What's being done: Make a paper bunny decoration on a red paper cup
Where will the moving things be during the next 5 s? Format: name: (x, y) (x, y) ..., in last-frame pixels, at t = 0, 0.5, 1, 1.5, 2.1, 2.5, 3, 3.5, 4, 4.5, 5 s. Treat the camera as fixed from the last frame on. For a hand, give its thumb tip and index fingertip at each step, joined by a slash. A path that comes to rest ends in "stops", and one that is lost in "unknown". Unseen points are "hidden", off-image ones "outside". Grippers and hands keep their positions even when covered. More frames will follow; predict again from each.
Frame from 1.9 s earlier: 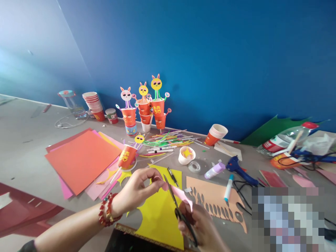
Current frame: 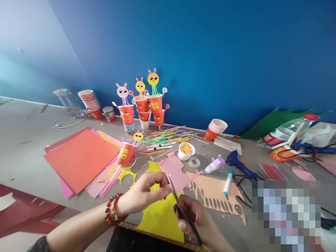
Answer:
black-handled scissors: (178, 204) (179, 203) (179, 202) (179, 203) (180, 202) (180, 202) (182, 203) (192, 189) (189, 187) stops
small pink paper cutout: (169, 188) (170, 187) (169, 187) (169, 187) (169, 187) (168, 186) (168, 185) (172, 187) (172, 194) (174, 198) (174, 194)
left hand: (172, 187)/(167, 194) (172, 189)/(166, 194) (172, 187)/(165, 192) (171, 187)/(164, 191) (169, 185)/(165, 189) (166, 184)/(164, 187) (167, 183)/(163, 187) (172, 184)/(168, 190) (170, 187)/(170, 196) (175, 199)/(169, 203) (175, 192)/(170, 199)
right hand: (182, 224)/(182, 217) (182, 224)/(183, 218) (179, 220)/(185, 215) (178, 221)/(187, 216) (178, 220)/(188, 215) (177, 221)/(189, 215) (177, 220)/(193, 214) (175, 194)/(178, 189) (170, 196)/(177, 190) (172, 196)/(177, 190) (173, 193)/(178, 191)

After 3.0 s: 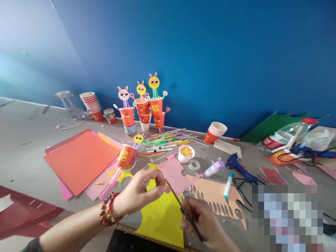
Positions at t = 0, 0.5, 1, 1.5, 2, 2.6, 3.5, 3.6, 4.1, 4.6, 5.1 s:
black-handled scissors: (182, 206) (192, 192) (189, 190) (186, 190) (188, 190) (176, 205) (173, 206) (173, 206) (173, 205) (174, 206) (191, 191)
small pink paper cutout: (167, 188) (172, 190) (172, 198) (174, 201) (173, 198) (169, 183) (169, 184) (169, 184) (169, 183) (167, 185) (176, 193)
left hand: (167, 186)/(163, 189) (172, 186)/(168, 193) (169, 190)/(170, 199) (175, 203)/(169, 207) (175, 195)/(169, 202) (167, 182)/(164, 188) (167, 182)/(165, 191) (167, 182)/(165, 191) (167, 183)/(165, 190) (167, 182)/(164, 191) (175, 193)/(172, 199)
right hand: (177, 224)/(192, 218) (175, 197)/(178, 192) (170, 199)/(177, 193) (172, 200)/(177, 193) (173, 196)/(178, 194) (170, 215)/(173, 215) (167, 217)/(172, 218) (167, 217)/(172, 217) (169, 217)/(172, 218) (166, 216)/(178, 217) (176, 197)/(179, 188)

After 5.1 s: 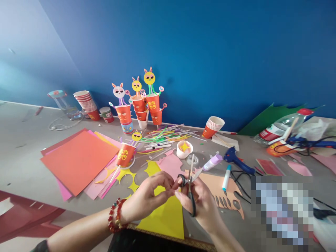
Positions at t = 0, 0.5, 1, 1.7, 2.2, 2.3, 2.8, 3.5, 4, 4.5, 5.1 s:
black-handled scissors: (190, 185) (191, 185) (192, 190) (178, 198) (181, 198) (181, 199) (178, 203) stops
small pink paper cutout: (175, 188) (175, 187) (175, 187) (172, 179) (173, 183) (174, 185) stops
left hand: (174, 188)/(171, 194) (175, 189)/(174, 193) (172, 185)/(172, 190) (170, 177)/(168, 183) (169, 182)/(170, 186) (168, 185)/(170, 188) (172, 184)/(169, 189) stops
right hand: (175, 192)/(178, 183) (174, 189)/(180, 183) (173, 188)/(179, 184) (173, 208)/(173, 209) (172, 207)/(178, 207) (172, 209)/(178, 209) (175, 215)/(180, 214) stops

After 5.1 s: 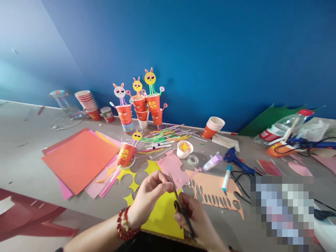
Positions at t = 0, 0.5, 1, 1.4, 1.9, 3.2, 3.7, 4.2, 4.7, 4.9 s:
black-handled scissors: (178, 202) (179, 202) (179, 203) (180, 202) hidden (203, 197) (200, 200) (205, 199) stops
small pink paper cutout: (172, 185) (172, 185) (171, 185) (170, 184) (168, 184) (162, 187) (164, 186) (163, 184) (166, 184) (166, 184)
left hand: (172, 183)/(168, 187) (173, 183)/(168, 187) (173, 183)/(168, 186) (172, 182)/(166, 186) (170, 178)/(166, 182) (163, 186)/(163, 190) (163, 183)/(165, 188) (163, 181)/(164, 185) (165, 180)/(165, 185) (167, 176)/(166, 182)
right hand: (173, 212)/(181, 212) (175, 213)/(184, 214) (174, 212)/(186, 212) (172, 212)/(188, 211) unknown

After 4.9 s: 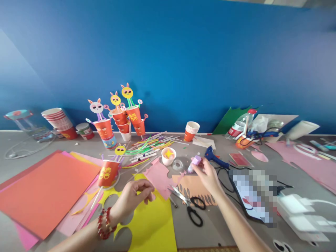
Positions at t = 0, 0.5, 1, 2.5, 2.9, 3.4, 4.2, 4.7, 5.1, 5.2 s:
small pink paper cutout: (153, 196) (154, 195) (153, 195) (156, 177) (156, 179) stops
lilac glue stick: (193, 166) (197, 165) (198, 169) (162, 182) (163, 183) stops
purple glue stick cap: (197, 160) (194, 158) (189, 180) stops
left hand: (153, 187)/(154, 193) (154, 188)/(156, 196) (153, 189)/(157, 190) (150, 181)/(157, 169) (149, 184)/(159, 176) (151, 189)/(161, 177) (153, 189)/(162, 177) stops
right hand: (194, 163)/(195, 161) (194, 162)/(193, 165) (198, 171)/(196, 160) (161, 185)/(159, 182) (161, 187)/(159, 182) (163, 187)/(161, 182) stops

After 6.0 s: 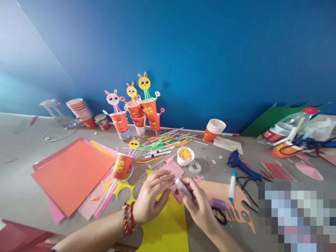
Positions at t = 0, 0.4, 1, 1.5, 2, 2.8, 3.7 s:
small pink paper cutout: (174, 183) (173, 185) (173, 187) (172, 186) (172, 185) (169, 178) (184, 157)
lilac glue stick: (183, 188) (182, 190) (182, 190) (181, 189) (181, 189) (188, 183) (186, 190)
left hand: (168, 190)/(178, 184) (168, 191)/(178, 181) (168, 191)/(178, 182) (169, 187)/(176, 184) (170, 185)/(175, 183) (167, 176)/(170, 178) (179, 157)/(184, 158)
right hand: (182, 190)/(179, 186) (180, 192)/(178, 188) (180, 192)/(178, 189) (180, 192)/(178, 188) (180, 192)/(177, 189) (183, 183)/(182, 177) (178, 189)/(181, 191)

